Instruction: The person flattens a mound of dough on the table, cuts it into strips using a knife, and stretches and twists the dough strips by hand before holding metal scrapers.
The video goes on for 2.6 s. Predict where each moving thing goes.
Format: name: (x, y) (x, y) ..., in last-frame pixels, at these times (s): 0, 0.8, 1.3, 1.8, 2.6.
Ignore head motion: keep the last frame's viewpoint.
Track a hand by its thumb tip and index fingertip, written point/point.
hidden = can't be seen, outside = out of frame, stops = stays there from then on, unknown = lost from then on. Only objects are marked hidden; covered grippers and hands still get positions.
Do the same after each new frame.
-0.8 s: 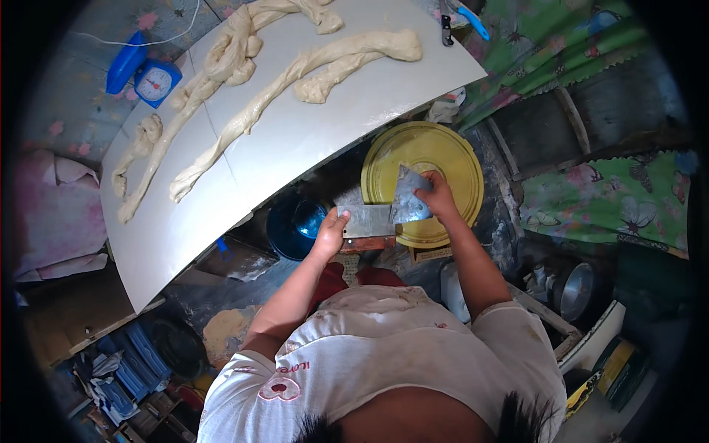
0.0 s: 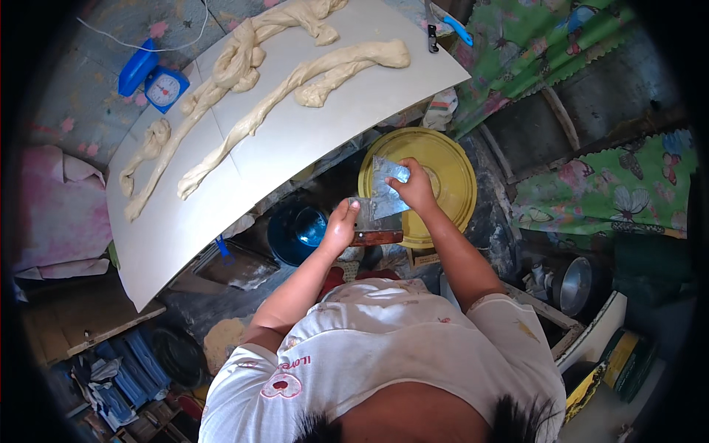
dough scraper with wooden handle: (372, 225) (386, 222) (370, 211) (368, 209) (348, 218)
triangular metal scraper: (387, 187) (386, 173) (417, 197) (412, 216) (418, 199)
left hand: (356, 204)/(361, 205) (362, 199)/(369, 202) (344, 186)/(357, 191) (345, 184)/(354, 191) (330, 200)/(333, 204)
right hand: (391, 181)/(403, 165) (391, 163)/(405, 150) (415, 191)/(415, 169) (404, 205)/(400, 191) (416, 190)/(418, 179)

